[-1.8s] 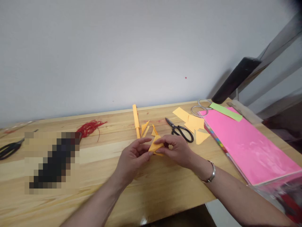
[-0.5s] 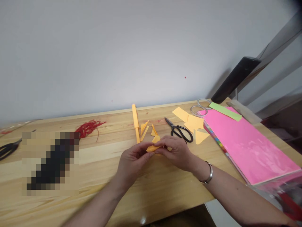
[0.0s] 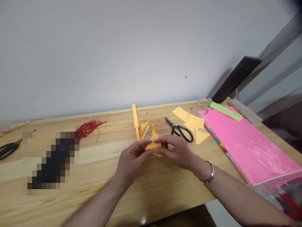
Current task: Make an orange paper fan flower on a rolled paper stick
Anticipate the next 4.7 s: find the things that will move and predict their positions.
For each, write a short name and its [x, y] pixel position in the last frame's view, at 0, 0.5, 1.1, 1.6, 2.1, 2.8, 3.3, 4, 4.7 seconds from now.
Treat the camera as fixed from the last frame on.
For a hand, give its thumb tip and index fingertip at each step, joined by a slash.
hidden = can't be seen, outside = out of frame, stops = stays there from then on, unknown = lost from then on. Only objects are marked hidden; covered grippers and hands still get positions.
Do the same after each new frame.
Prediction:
left hand: [153, 150]/[151, 142] [154, 152]/[153, 144] [153, 152]/[153, 142] [153, 152]/[152, 141] [153, 151]/[151, 143] [150, 150]/[151, 147] [148, 145]/[150, 145] [152, 150]/[153, 148] [151, 150]/[151, 147]
right hand: [157, 150]/[154, 143] [157, 148]/[156, 132] [156, 149]/[155, 144] [156, 149]/[153, 144] [158, 148]/[153, 147] [159, 146]/[155, 147] stops

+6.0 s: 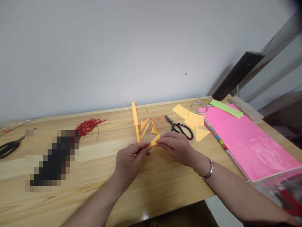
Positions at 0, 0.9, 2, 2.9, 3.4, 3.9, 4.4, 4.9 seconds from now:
left hand: [148, 147]/[150, 143] [150, 147]/[149, 142] [148, 146]/[148, 143] [147, 147]/[149, 144] [147, 147]/[150, 146] [151, 149]/[155, 148] [149, 144]/[149, 145] [150, 145]/[151, 147]
right hand: [159, 143]/[156, 143] [159, 144]/[155, 144] [159, 144]/[156, 144] [159, 144]/[156, 144] [158, 143]/[156, 144] [158, 146]/[155, 148] [158, 140]/[157, 142] [155, 146]/[163, 150]

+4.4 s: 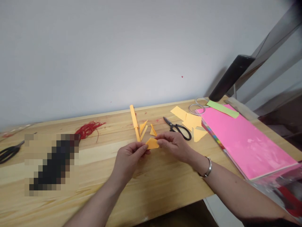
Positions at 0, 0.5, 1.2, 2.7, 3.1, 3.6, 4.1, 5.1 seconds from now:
left hand: [148, 145]/[148, 147] [149, 146]/[150, 148] [150, 147]/[151, 149] [150, 146]/[152, 150] [150, 147]/[153, 150] [150, 149]/[154, 149] [151, 149]/[155, 152] [150, 151]/[153, 158]
right hand: [157, 141]/[155, 143] [154, 147]/[162, 151] [155, 147]/[159, 151] [158, 142]/[155, 138] [157, 142]/[157, 141] [158, 141]/[157, 143] [158, 143]/[157, 146] [160, 144]/[159, 147]

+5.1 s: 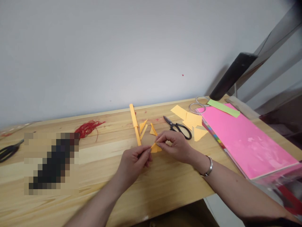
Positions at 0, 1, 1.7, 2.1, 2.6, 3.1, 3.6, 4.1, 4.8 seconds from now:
folded orange paper piece: [155, 148] [156, 153] [156, 155] [147, 142] [135, 148] [144, 140] [144, 141] [146, 142] [147, 144]
black scissors: [177, 127] [177, 127] [177, 127] [172, 126] [172, 129] [170, 127] [169, 141] [164, 143] [163, 144]
left hand: [150, 150]/[153, 157] [153, 154]/[156, 154] [155, 153]/[156, 157] [146, 145]/[146, 149] [139, 150]/[138, 152] [139, 143]/[141, 143] [138, 143]/[141, 141] [142, 143]/[144, 143] [143, 144]/[145, 146]
right hand: [160, 143]/[159, 147] [158, 148]/[154, 149] [153, 150]/[158, 154] [168, 130]/[171, 130] [180, 133]/[177, 131] [170, 134]/[171, 130] [162, 153]/[164, 142] [159, 163]/[165, 146] [159, 163]/[165, 147]

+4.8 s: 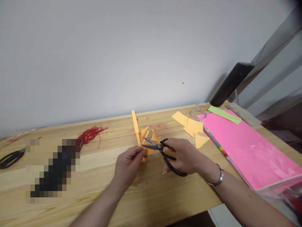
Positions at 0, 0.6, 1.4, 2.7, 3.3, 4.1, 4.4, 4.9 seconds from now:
folded orange paper piece: [149, 151] [149, 151] [149, 151] [146, 145] [144, 147] [156, 155] [155, 154] [148, 146]
black scissors: [165, 151] [165, 151] [165, 152] [172, 142] [169, 145] [169, 151] [170, 151] [170, 147]
left hand: [145, 151]/[147, 153] [146, 151]/[148, 153] [145, 152]/[148, 153] [144, 148]/[144, 149] [145, 149]/[145, 153] [153, 158]/[154, 162] [153, 156]/[152, 161] [144, 151]/[145, 150]
right hand: [161, 171]/[167, 154] [161, 170]/[169, 156] [161, 169]/[171, 157] [166, 148]/[168, 145] [163, 154]/[170, 147] [161, 158]/[164, 154] [161, 157]/[164, 152] [161, 152]/[165, 154]

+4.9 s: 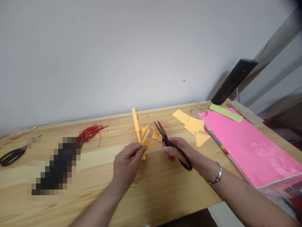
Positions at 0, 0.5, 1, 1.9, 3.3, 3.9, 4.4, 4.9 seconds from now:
folded orange paper piece: [149, 144] [163, 162] [159, 152] [157, 155] [147, 146] stops
black scissors: [171, 144] [171, 143] [172, 142] [170, 147] [170, 155] [170, 155] [170, 155] [175, 136]
left hand: [145, 149]/[146, 148] [149, 166]/[160, 161] [146, 147]/[151, 152] [150, 150]/[153, 156] [144, 146]/[145, 151] stops
right hand: [162, 150]/[166, 152] [163, 159]/[164, 153] [160, 155]/[165, 147] [160, 158]/[163, 150] [162, 160]/[172, 162] [162, 160]/[173, 161] [161, 162]/[173, 162] [170, 140]/[181, 142]

